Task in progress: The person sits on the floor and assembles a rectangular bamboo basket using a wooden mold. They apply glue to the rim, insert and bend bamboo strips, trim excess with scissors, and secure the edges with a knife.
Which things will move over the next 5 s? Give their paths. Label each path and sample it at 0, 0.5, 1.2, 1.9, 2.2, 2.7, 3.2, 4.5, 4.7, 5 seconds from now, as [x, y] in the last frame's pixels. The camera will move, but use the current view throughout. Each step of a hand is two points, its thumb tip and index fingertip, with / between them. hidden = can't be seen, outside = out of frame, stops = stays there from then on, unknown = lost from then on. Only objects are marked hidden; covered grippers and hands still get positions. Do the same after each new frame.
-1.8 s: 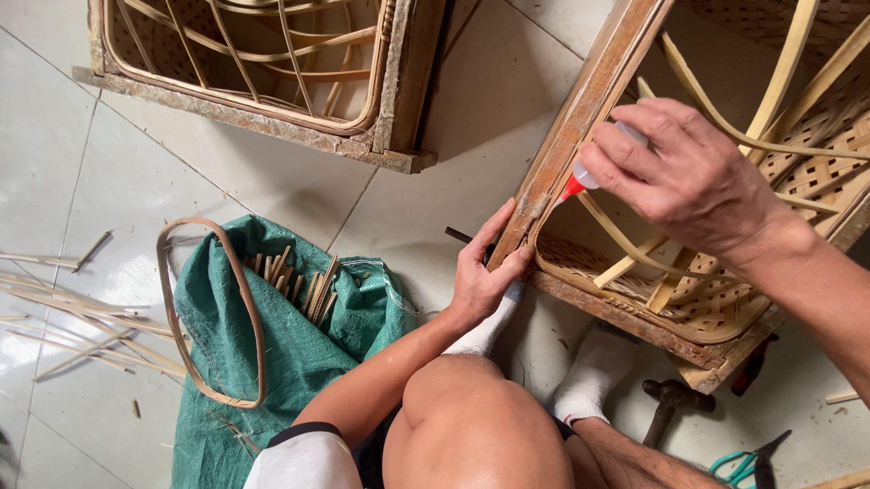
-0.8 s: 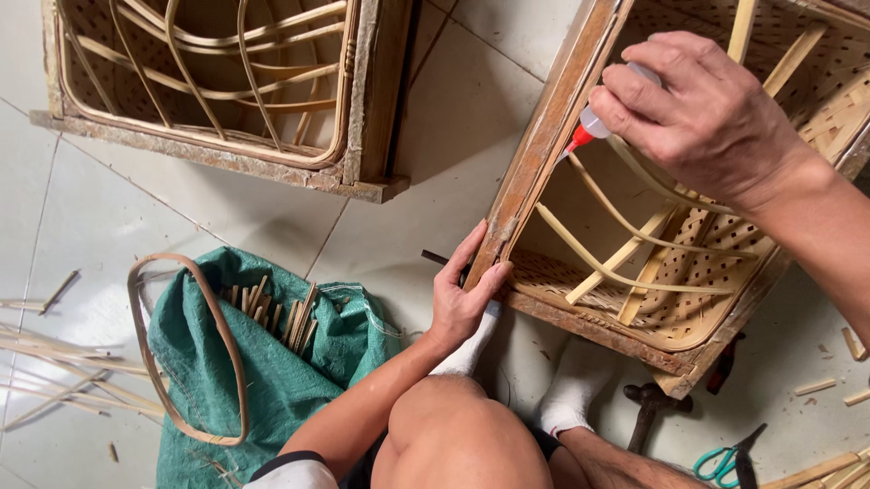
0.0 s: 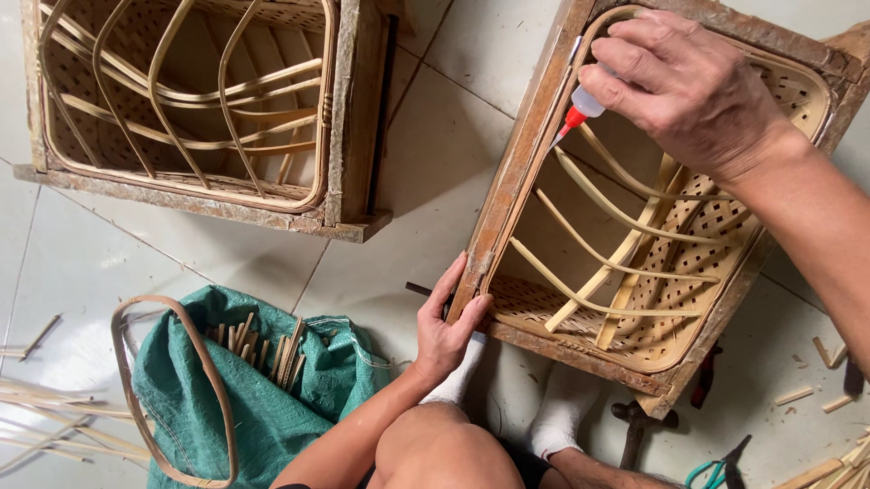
small glue bottle with red nozzle: [587, 102] [614, 42] outside [730, 44] [749, 43] [774, 52] [836, 69] [786, 205] [784, 204] [766, 246]
wooden mold with woven bamboo basket: [652, 204] [651, 197] [652, 191] [639, 194] [637, 195] [636, 198] [635, 200] [612, 196] [616, 196] [621, 190]
right hand: [609, 85]/[590, 65] [636, 15]/[624, 6] outside [727, 64]/[755, 26] [747, 61]/[773, 33] [780, 70]/[801, 40] [834, 86]/[867, 61] [798, 205]/[767, 216] [799, 200]/[768, 212] [777, 241]/[749, 248]

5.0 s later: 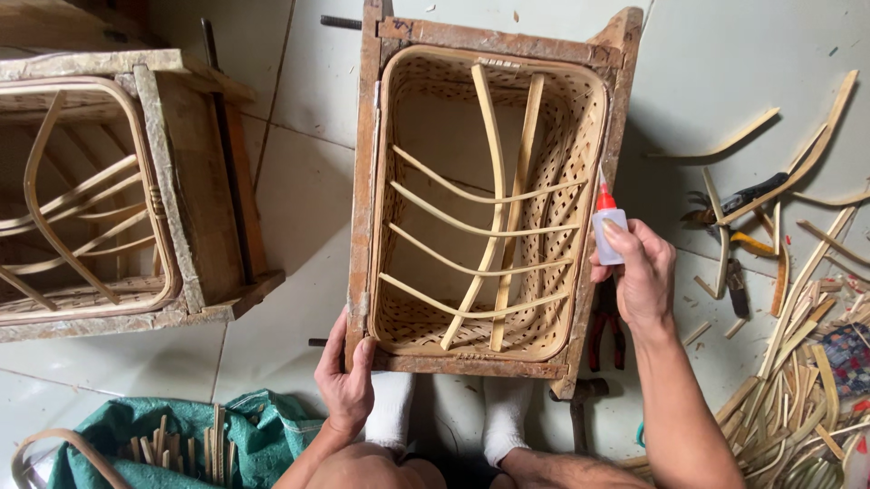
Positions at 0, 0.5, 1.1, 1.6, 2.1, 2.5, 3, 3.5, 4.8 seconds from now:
small glue bottle with red nozzle: [609, 230] [601, 277] [596, 326] [578, 358] [584, 404] [575, 393] [559, 392] [532, 388] [509, 307]
wooden mold with woven bamboo basket: [488, 204] [490, 205] [489, 205] [481, 213] [483, 223] [478, 232] [483, 231] [483, 234] [484, 221]
left hand: [368, 343]/[348, 311] [368, 343]/[349, 312] [369, 343]/[351, 313] [362, 346]/[346, 317] [385, 353]/[352, 306] [390, 360]/[352, 304] [394, 360]/[353, 302] [391, 365]/[351, 302] [369, 349]/[355, 301]
right hand: [614, 225]/[600, 233] [606, 273]/[591, 278] [597, 326]/[586, 329] [579, 360]/[571, 362] [571, 418]/[593, 388] [579, 400]/[582, 377] [564, 403]/[566, 380] [538, 402]/[535, 375] [520, 332]/[511, 294]

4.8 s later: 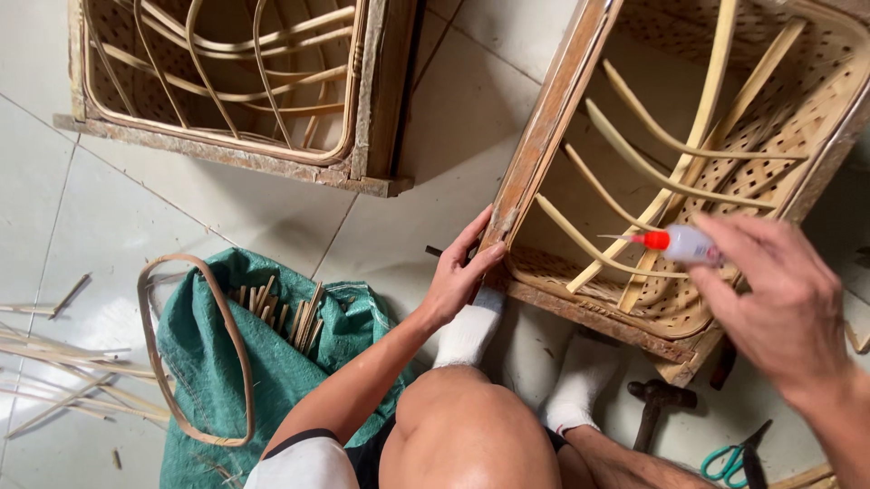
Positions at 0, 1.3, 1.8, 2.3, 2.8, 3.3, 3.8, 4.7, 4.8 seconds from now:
small glue bottle with red nozzle: [684, 244] [818, 7] [797, 13] outside [640, 42] [630, 19] outside [830, 124] [797, 143]
wooden mold with woven bamboo basket: [680, 152] [654, 163] [665, 163] [668, 160] [670, 156] [669, 153] [666, 158] [578, 176] [577, 177]
left hand: [501, 254]/[491, 209] [469, 225]/[486, 207] [475, 226]/[491, 210] [497, 109]/[523, 111] [500, 97]/[526, 102] [506, 93]/[532, 96] [510, 100]/[534, 106] outside outside
right hand: [686, 275]/[695, 230] [814, 22]/outside [791, 17]/outside outside [650, 21]/outside outside outside [808, 142]/outside [789, 136]/[808, 124]

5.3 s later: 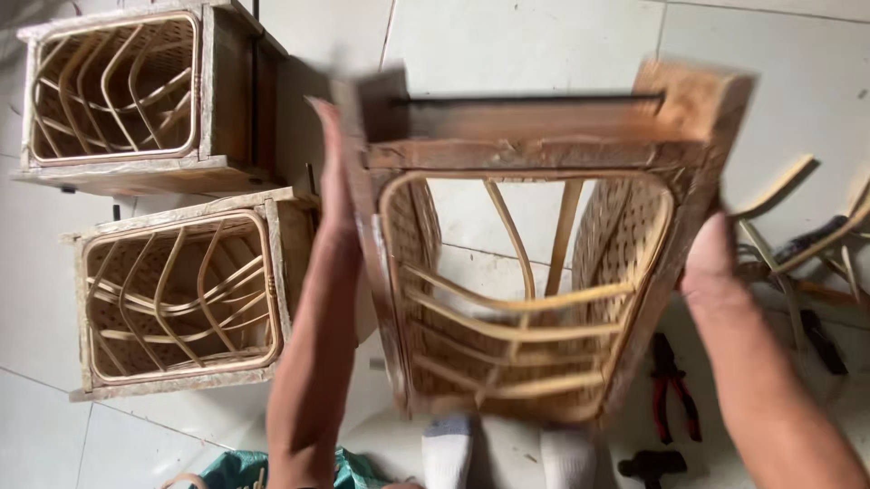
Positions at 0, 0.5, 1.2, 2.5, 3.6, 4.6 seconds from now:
wooden mold with woven bamboo basket: [523, 258] [502, 203] [465, 259] [503, 286] stops
left hand: [308, 116]/[335, 102] [387, 349]/[398, 316] [387, 463]/[393, 462] [539, 422]/[547, 391] [545, 419]/[551, 401] [551, 424]/[567, 391]
right hand: [701, 143]/[674, 112] [590, 368]/[616, 400] [736, 482]/[736, 473] outside [636, 481]/[638, 428] [615, 450]/[637, 468]

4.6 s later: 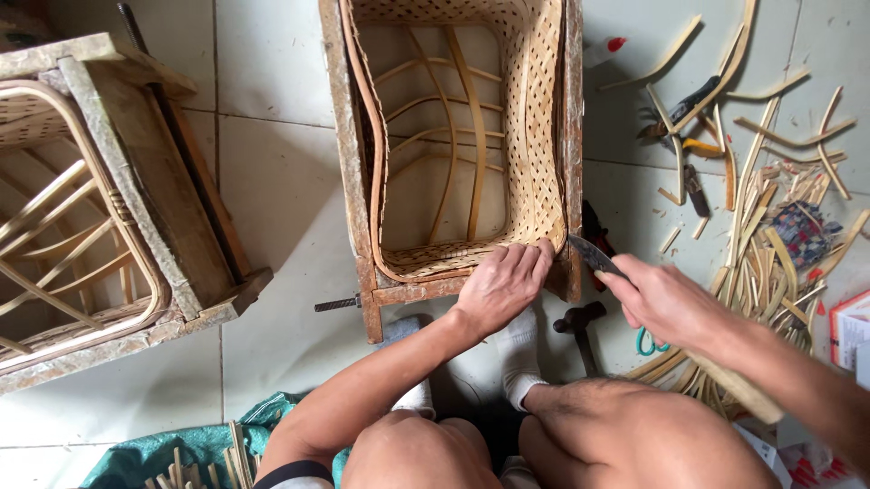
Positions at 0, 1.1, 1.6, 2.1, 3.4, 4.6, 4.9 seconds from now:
wooden mold with woven bamboo basket: [459, 143] [449, 156] [461, 158] [486, 134] [486, 91] [506, 102] [504, 108]
knife with long wooden handle: [666, 319] outside outside outside outside [579, 320] [565, 328]
left hand: [528, 274]/[543, 236] outside outside [379, 6]/outside [417, 91]/[363, 38] [378, 243]/[375, 207] [397, 240]/[374, 199]
right hand: [600, 277]/[615, 288] outside outside outside outside [531, 324]/[494, 273] [495, 307]/[473, 272]

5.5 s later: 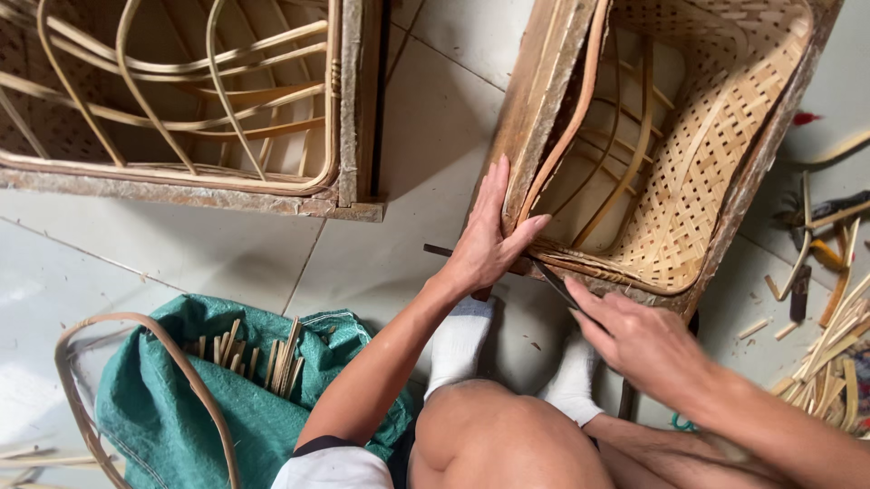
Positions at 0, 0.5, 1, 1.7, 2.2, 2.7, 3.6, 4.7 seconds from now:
wooden mold with woven bamboo basket: [659, 143] [660, 128] [650, 123] [638, 122] [628, 109] [628, 126] [602, 127] [593, 150]
knife with long wooden handle: [639, 356] [688, 111] [565, 108] [792, 274] [791, 246] [820, 219] [768, 214] [724, 411]
left hand: [543, 223]/[500, 155] [540, 210]/[485, 164] [528, 211]/[482, 161] [558, 84]/[531, 23] [533, 43]/outside [734, 179]/[686, 129] [702, 229]/[666, 145] [700, 195]/[665, 159]
right hand: [582, 322]/[565, 274] [623, 149]/[631, 131] [538, 124]/[567, 122] [781, 220]/[764, 225] [782, 192]/[766, 202] [782, 150]/[780, 182] [741, 162]/[739, 180] [671, 335]/[674, 361]

